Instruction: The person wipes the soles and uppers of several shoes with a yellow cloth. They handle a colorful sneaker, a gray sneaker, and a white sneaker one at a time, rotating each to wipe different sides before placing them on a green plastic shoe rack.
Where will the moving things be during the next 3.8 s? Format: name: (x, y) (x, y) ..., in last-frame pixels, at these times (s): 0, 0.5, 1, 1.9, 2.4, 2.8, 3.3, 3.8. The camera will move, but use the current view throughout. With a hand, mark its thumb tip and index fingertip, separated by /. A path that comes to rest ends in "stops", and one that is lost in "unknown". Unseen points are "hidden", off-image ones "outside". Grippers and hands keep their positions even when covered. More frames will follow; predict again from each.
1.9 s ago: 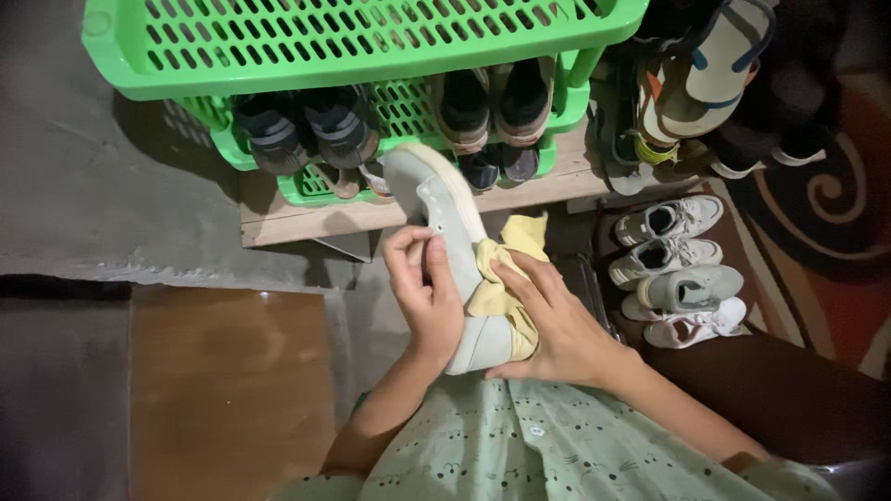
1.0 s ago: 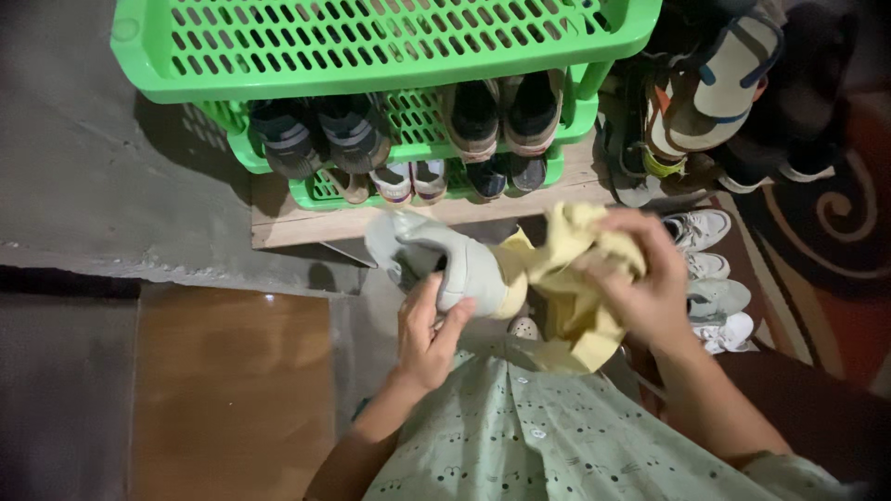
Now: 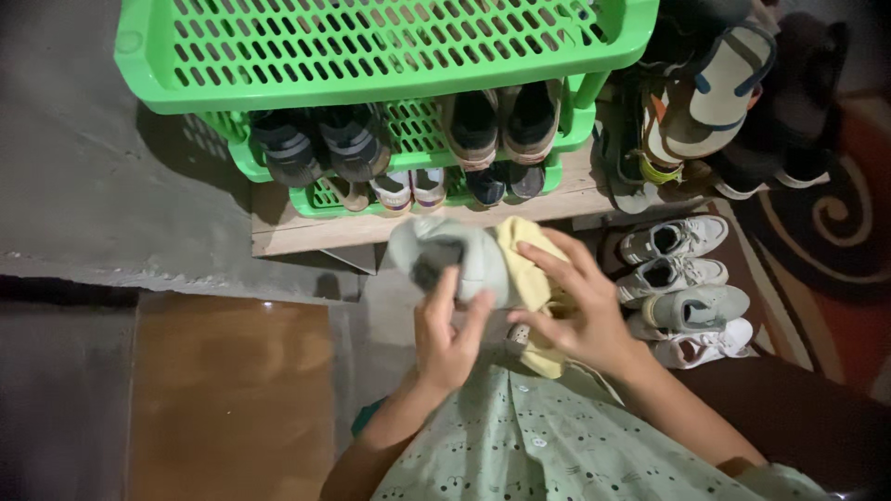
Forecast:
gray laceless sneaker: (457, 262) (452, 276) (453, 257) (475, 261) (460, 225) (453, 217) (434, 237) (466, 297)
yellow cloth: (533, 285) (581, 276) (524, 295) (549, 276) (503, 303) (498, 283) (536, 293) (549, 271)
left hand: (491, 294)/(477, 283) (497, 311)/(474, 288) (472, 292)/(462, 264) (491, 292)/(463, 239) (451, 266)/(424, 220) (451, 258)/(413, 220) (438, 275)/(385, 257) (465, 338)/(455, 272)
right hand: (509, 317)/(521, 246) (567, 279)/(577, 229) (544, 307)/(518, 282) (561, 279)/(563, 240) (503, 314)/(483, 305) (516, 312)/(483, 293) (511, 300)/(530, 251) (553, 315)/(508, 281)

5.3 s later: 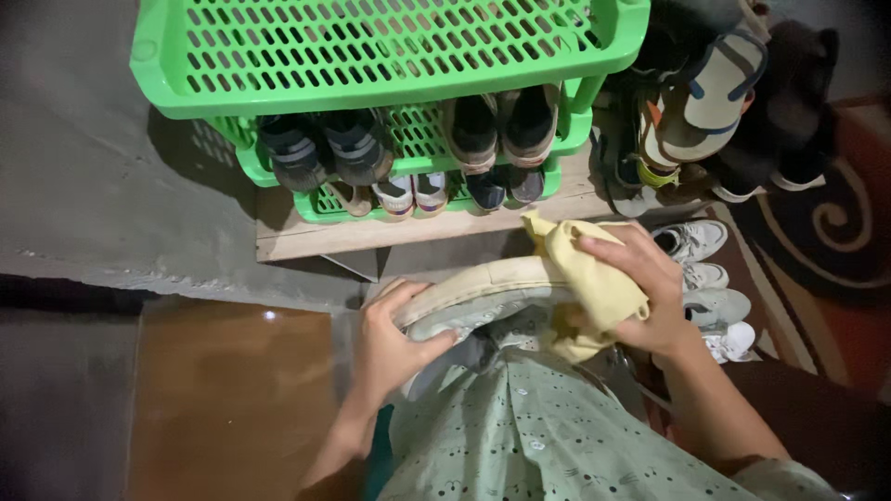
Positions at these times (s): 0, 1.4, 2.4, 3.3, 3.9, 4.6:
gray laceless sneaker: (480, 303) (470, 303) (472, 282) (485, 283) (468, 205) (499, 43)
yellow cloth: (588, 281) (581, 268) (545, 300) (543, 251) (570, 314) (584, 199)
left hand: (451, 330)/(430, 290) (445, 311)/(435, 279) (444, 261)/(442, 258) (473, 286)/(460, 261) (438, 211)/(422, 194) (489, 96)/(435, 40)
right hand: (585, 296)/(583, 240) (577, 273)/(546, 249) (558, 296)/(535, 261) (564, 291)/(520, 262) (573, 342)/(555, 293) (552, 208)/(558, 166)

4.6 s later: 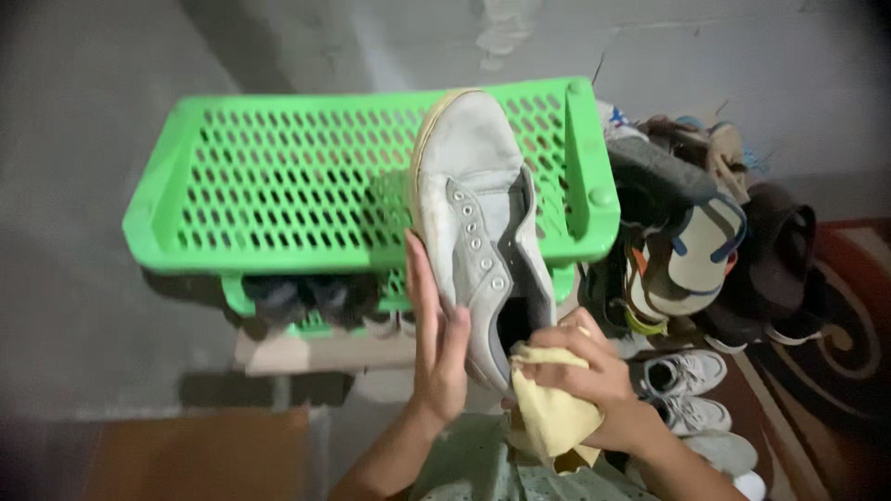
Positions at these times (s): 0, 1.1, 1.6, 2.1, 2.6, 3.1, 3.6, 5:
gray laceless sneaker: (477, 230) (457, 155) stops
gray laceless sneaker: (713, 454) (713, 454) (713, 454) (713, 454) (713, 454) (687, 414) (742, 421) (573, 375)
yellow cloth: (554, 406) (480, 256) (565, 301) (687, 426) (628, 466) (632, 467) (651, 464) (634, 406)
left hand: (459, 306)/(412, 244) (439, 249)/(414, 194) (495, 342)/(505, 321) (633, 387)/(659, 361) (611, 414)/(630, 387) (629, 426)/(648, 404) (624, 435)/(651, 417) (522, 396)/(520, 389)
right hand: (524, 406)/(527, 370) (463, 279)/(461, 215) (551, 310)/(591, 258) (699, 423)/(740, 392) (629, 467)/(640, 441) (635, 457)/(637, 435) (657, 457)/(659, 435) (610, 390)/(701, 351)

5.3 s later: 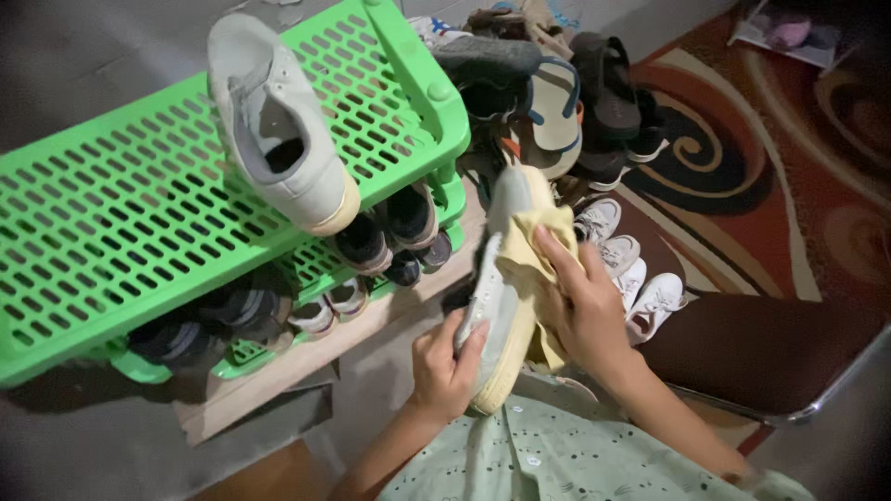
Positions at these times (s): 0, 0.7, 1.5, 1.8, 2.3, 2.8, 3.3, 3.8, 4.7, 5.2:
gray laceless sneaker: (504, 292) (509, 260) (549, 272) (544, 267) (566, 258) (595, 258) (594, 292) (574, 300) (582, 306) (597, 323)
yellow cloth: (540, 271) (544, 327) (555, 360) (571, 286) (611, 330) (600, 355) (619, 365) (606, 353) (609, 340) (628, 353)
left hand: (481, 326)/(479, 313) (484, 307)/(478, 300) (505, 329)/(500, 320) (500, 312)/(498, 302) (514, 299)/(508, 293) (551, 291)/(550, 274) (595, 361)/(574, 325) (561, 356)/(546, 325) (558, 363)/(547, 332) (583, 376)/(562, 326)
right hand: (543, 288)/(541, 240) (549, 334)/(523, 309) (567, 374)/(529, 351) (591, 299)/(572, 265) (623, 322)/(600, 293) (560, 398)/(600, 347) (591, 392)/(612, 342) (601, 348)/(586, 311) (612, 353)/(586, 306) (602, 379)/(610, 321)

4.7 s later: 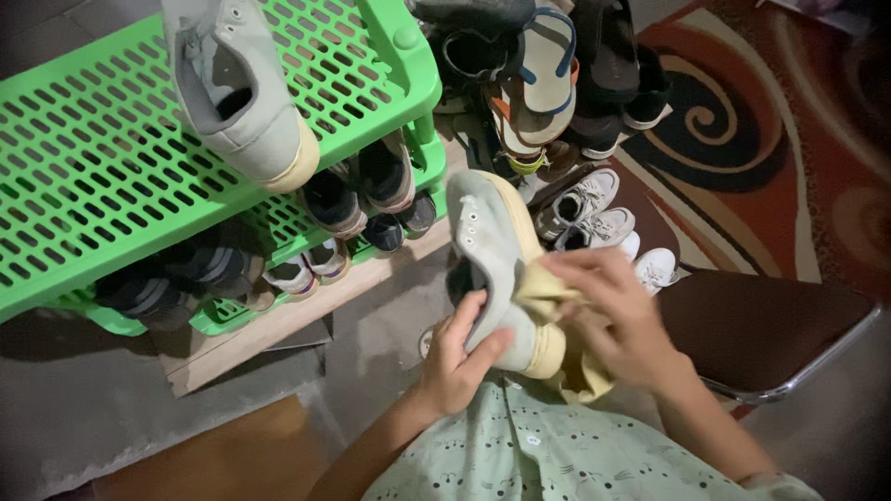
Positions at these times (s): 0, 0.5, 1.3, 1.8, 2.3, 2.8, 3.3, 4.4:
gray laceless sneaker: (501, 271) (513, 288) (491, 286) (485, 268) (456, 252) (439, 259) (446, 253) (439, 266)
yellow cloth: (560, 313) (573, 326) (549, 286) (551, 264) (523, 293) (511, 313) (508, 326) (550, 267)
left hand: (506, 335)/(500, 304) (530, 348)/(517, 299) (490, 302)/(498, 280) (505, 314)/(482, 283) (472, 293)/(457, 265) (448, 285)/(437, 253) (454, 279)/(446, 254) (444, 317)/(404, 284)
right hand: (563, 326)/(538, 278) (546, 351)/(556, 294) (525, 346)/(548, 289) (526, 305)/(554, 239) (538, 291)/(531, 248) (545, 304)/(523, 278) (530, 319)/(508, 300) (548, 308)/(514, 276)

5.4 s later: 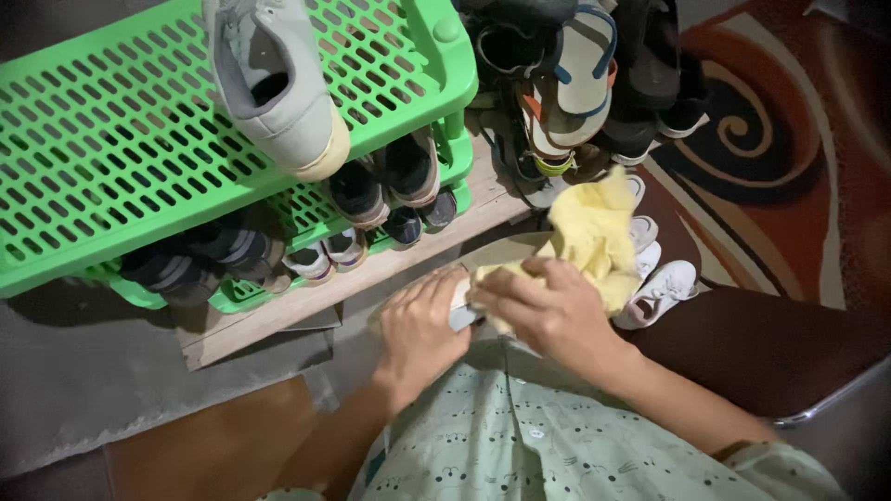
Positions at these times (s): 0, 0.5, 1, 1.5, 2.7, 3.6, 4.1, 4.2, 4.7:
gray laceless sneaker: (480, 276) (478, 292) (477, 304) (495, 311) (472, 304) (486, 303) (491, 301) (496, 298) (490, 306)
yellow cloth: (585, 250) (587, 257) (588, 267) (583, 280) (544, 265) (555, 290) (561, 308) (584, 280) (561, 242)
left hand: (464, 316)/(458, 270) (449, 327)/(442, 280) (449, 332)/(445, 286) (464, 346)/(450, 288) (461, 313)/(444, 285) (476, 311)/(451, 268) (482, 350)/(442, 279) (482, 348)/(449, 278) (442, 323)/(452, 274)
right hand: (502, 313)/(480, 293) (531, 343)/(527, 286) (520, 313)/(514, 303) (565, 293)/(582, 245) (540, 286)/(538, 239) (537, 307)/(558, 235) (576, 279)/(560, 242) (609, 263)/(592, 229) (542, 263)/(533, 225)

